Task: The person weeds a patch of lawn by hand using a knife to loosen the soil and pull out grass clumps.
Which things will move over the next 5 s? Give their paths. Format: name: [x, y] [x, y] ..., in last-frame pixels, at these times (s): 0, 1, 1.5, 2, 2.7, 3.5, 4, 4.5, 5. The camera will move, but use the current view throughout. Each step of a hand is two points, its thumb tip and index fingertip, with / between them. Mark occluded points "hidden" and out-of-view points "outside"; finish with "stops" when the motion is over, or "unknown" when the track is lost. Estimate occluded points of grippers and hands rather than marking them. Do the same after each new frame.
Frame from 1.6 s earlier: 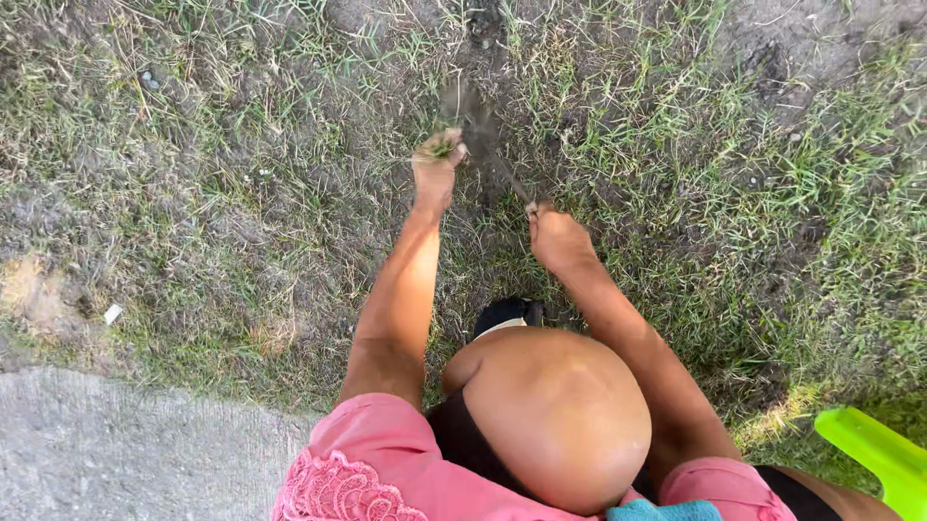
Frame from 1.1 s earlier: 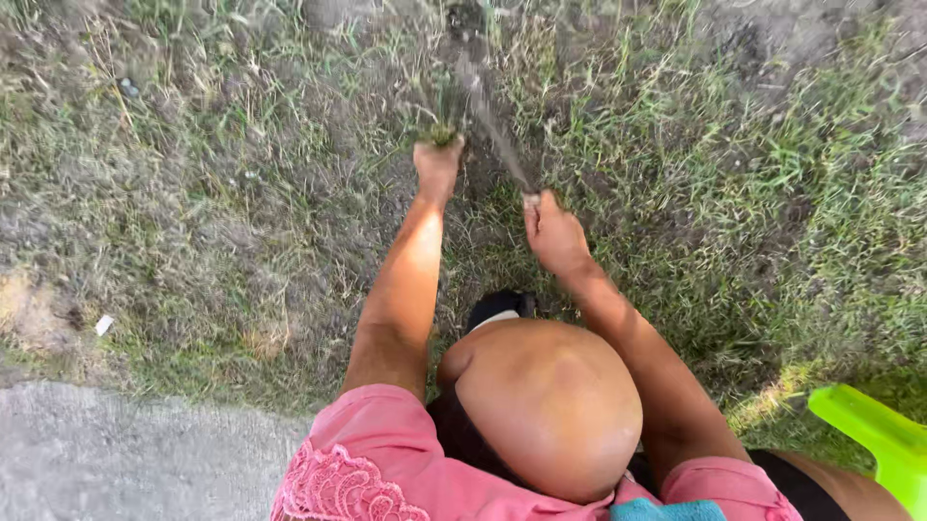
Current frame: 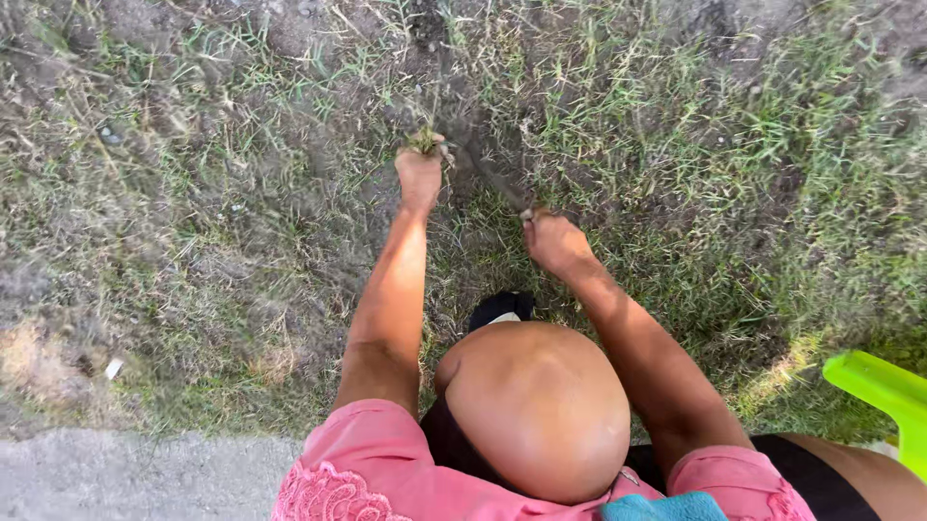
large knife with wrapped handle: [505, 188] [522, 174] [544, 188] [544, 195] [587, 191] outside outside [765, 320] [701, 279]
large grass clump with soil: [427, 139] [410, 149] [396, 114] [409, 118] [431, 130] [691, 159] [832, 344] hidden hidden
left hand: [445, 145]/[444, 140] [431, 153]/[424, 146] [428, 120]/[433, 111] [418, 121]/[420, 115] [419, 102]/[417, 94] [713, 113]/[707, 124] [828, 363]/[814, 348] [630, 244]/[655, 215] [623, 220]/[626, 212]
right hand: [525, 216]/[538, 217] [541, 231]/[555, 232] [563, 239]/[566, 243] [563, 249]/[568, 252] [602, 238]/[603, 250] outside outside [784, 357]/[769, 353] [717, 305]/[700, 309]

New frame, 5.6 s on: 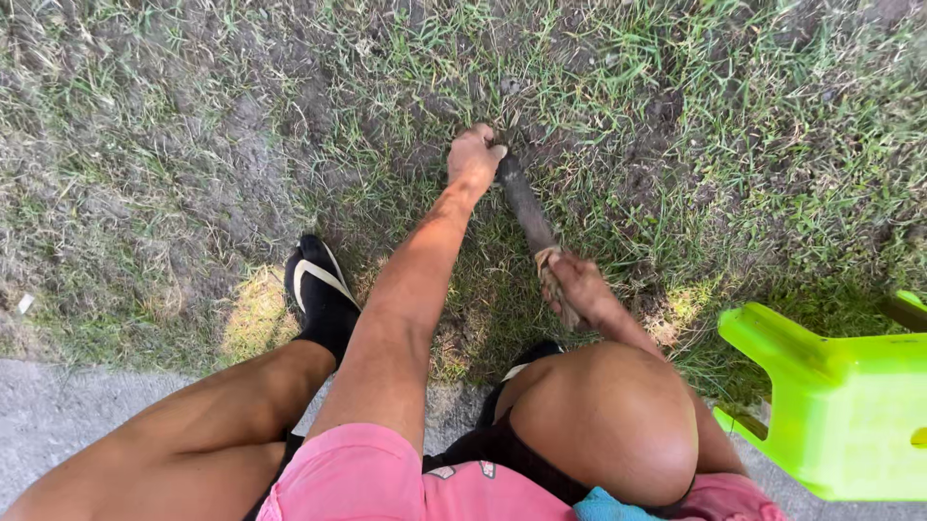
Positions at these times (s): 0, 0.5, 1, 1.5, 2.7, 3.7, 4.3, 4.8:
large knife with wrapped handle: [537, 234] [530, 242] [530, 236] [537, 239] [527, 223] [527, 233] [535, 231] [547, 215]
left hand: [495, 146]/[491, 137] [489, 148]/[491, 141] [489, 144]/[492, 143] [452, 134]/[450, 133] [498, 134]/[498, 127] [497, 134]/[496, 149] [493, 147]/[494, 148] [492, 140]/[493, 140]
right hand: [555, 259]/[544, 269] [544, 268]/[535, 281] [541, 269]/[539, 277] [549, 276]/[546, 278] [535, 248]/[526, 258] [540, 255]/[530, 269] [544, 247]/[537, 251] [563, 252]/[567, 258]

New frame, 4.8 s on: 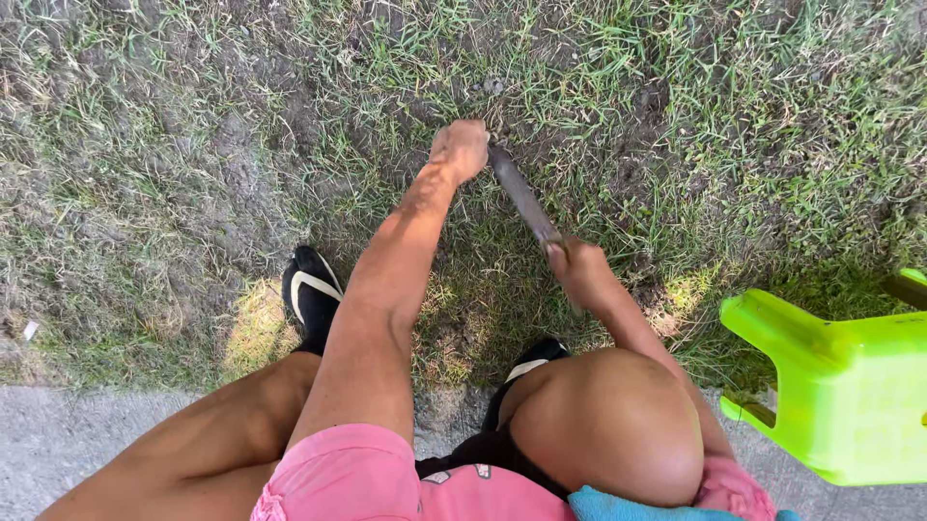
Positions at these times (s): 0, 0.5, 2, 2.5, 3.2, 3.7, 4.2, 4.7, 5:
large knife with wrapped handle: [535, 214] [533, 213] [576, 176] [606, 209] [670, 232] [504, 200] [493, 194] [485, 191] [491, 175]
small grass tuft with roots: hidden hidden [475, 130] [393, 131] hidden hidden hidden hidden hidden
left hand: [476, 143]/[477, 143] [478, 140]/[476, 144] [459, 154]/[453, 160] [374, 154]/[363, 150] [574, 227]/[574, 210] [439, 168]/[447, 139] [440, 160]/[443, 146] [425, 132]/[424, 122] [440, 113]/[455, 94]
right hand: [553, 250]/[557, 256] [553, 244]/[552, 250] [562, 225]/[556, 242] [602, 248]/[599, 265] [659, 273]/[657, 274] [524, 227]/[517, 240] [515, 226]/[507, 234] [505, 221]/[499, 232] [498, 195]/[496, 212]

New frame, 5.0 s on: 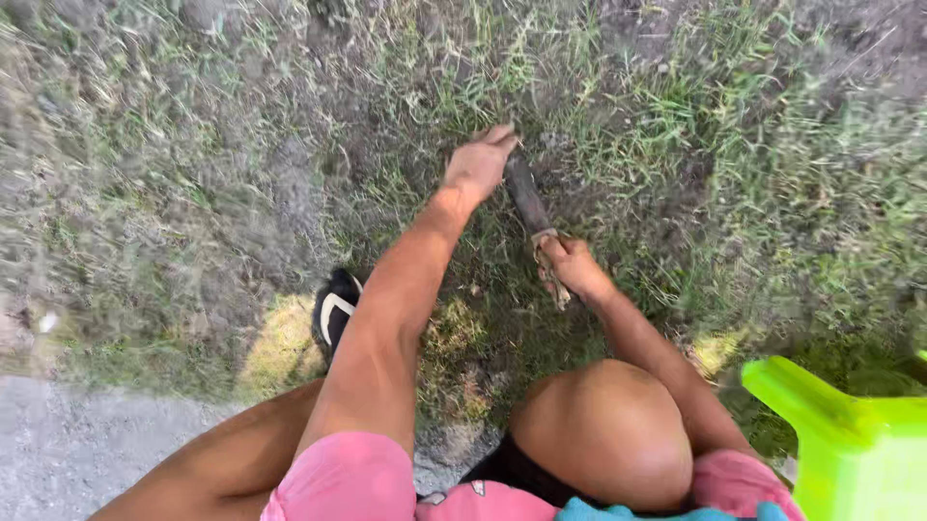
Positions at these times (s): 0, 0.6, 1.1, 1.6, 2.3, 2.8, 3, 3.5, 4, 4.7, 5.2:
large knife with wrapped handle: [536, 220] [530, 213] [538, 234] [527, 208] [585, 269] [507, 279] [556, 269] [594, 250] [376, 292] [189, 374] [161, 398]
small grass tuft with roots: hidden [487, 108] [489, 116] [477, 146] [697, 247] hidden hidden hidden hidden hidden hidden
left hand: [490, 156]/[507, 140] [489, 136]/[489, 128] [495, 141]/[492, 142] [468, 136]/[469, 134] [673, 264]/[678, 264] [611, 299]/[619, 289] [539, 234]/[541, 229] [228, 254]/[239, 241] [99, 329]/[100, 327] [77, 388]/[71, 385] [155, 365]/[147, 362]
right hand: [542, 240]/[537, 255] [537, 231]/[530, 244] [546, 241]/[541, 257] [556, 240]/[568, 246] [592, 339]/[593, 344] [588, 309]/[591, 307] [586, 297]/[589, 292] [610, 312]/[623, 317] [422, 360]/[411, 305] [209, 415]/[207, 376] [190, 429]/[180, 398]

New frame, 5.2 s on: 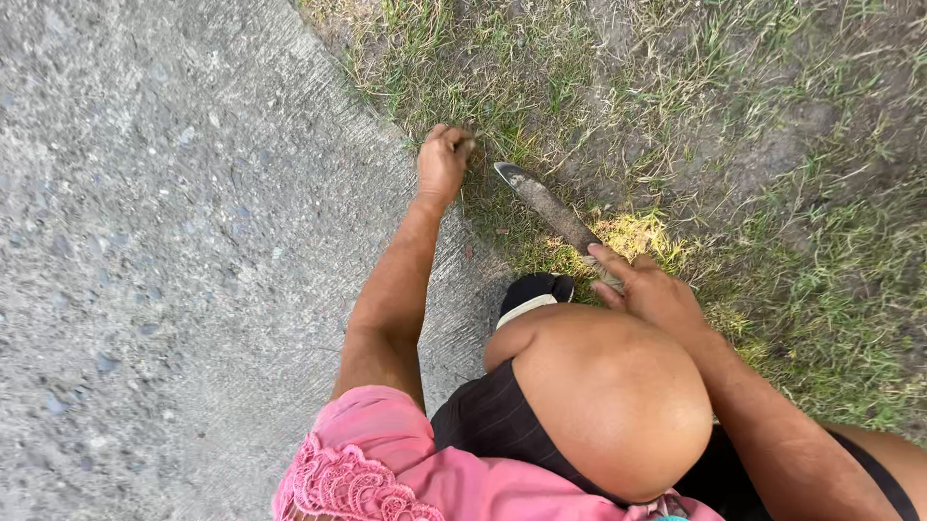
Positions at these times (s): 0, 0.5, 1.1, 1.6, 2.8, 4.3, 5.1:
large knife with wrapped handle: [566, 226] [526, 213] [521, 219] [526, 208] [548, 222] [539, 238] [520, 222]
small weed tuft with soil: [472, 146] [471, 150] [471, 153] [472, 156] [421, 145] hidden hidden
left hand: [469, 144]/[465, 134] [470, 150]/[466, 144] [467, 155]/[462, 149] [471, 150]/[466, 142] [393, 146]/[390, 146] [478, 128]/[475, 122] [474, 131]/[472, 130]
right hand: [596, 289]/[592, 247] [547, 268]/[547, 232] [542, 276]/[540, 239] [548, 257]/[545, 223] [575, 286]/[572, 244] [564, 282]/[556, 276] [527, 243]/[526, 259]

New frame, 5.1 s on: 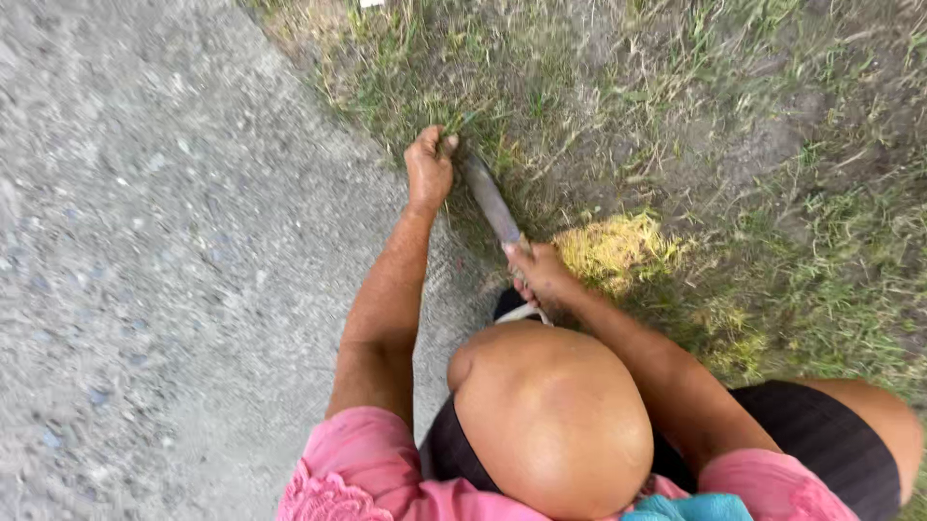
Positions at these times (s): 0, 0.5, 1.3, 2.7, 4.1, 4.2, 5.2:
long-bladed grass clump: [450, 132] [443, 131] [425, 138] [409, 146] [448, 131] [449, 131] [423, 121]
left hand: [451, 136]/[448, 135] [446, 138]/[443, 141] [433, 137]/[433, 135] [396, 137]/[395, 133] [431, 140]/[439, 124] [432, 142]/[441, 126] [436, 115]/[430, 113]
right hand: [512, 251]/[512, 267] [513, 251]/[513, 267] [525, 262]/[530, 283] [514, 251]/[522, 259] [517, 251]/[522, 264] [513, 248]/[518, 266] [493, 225]/[497, 252]

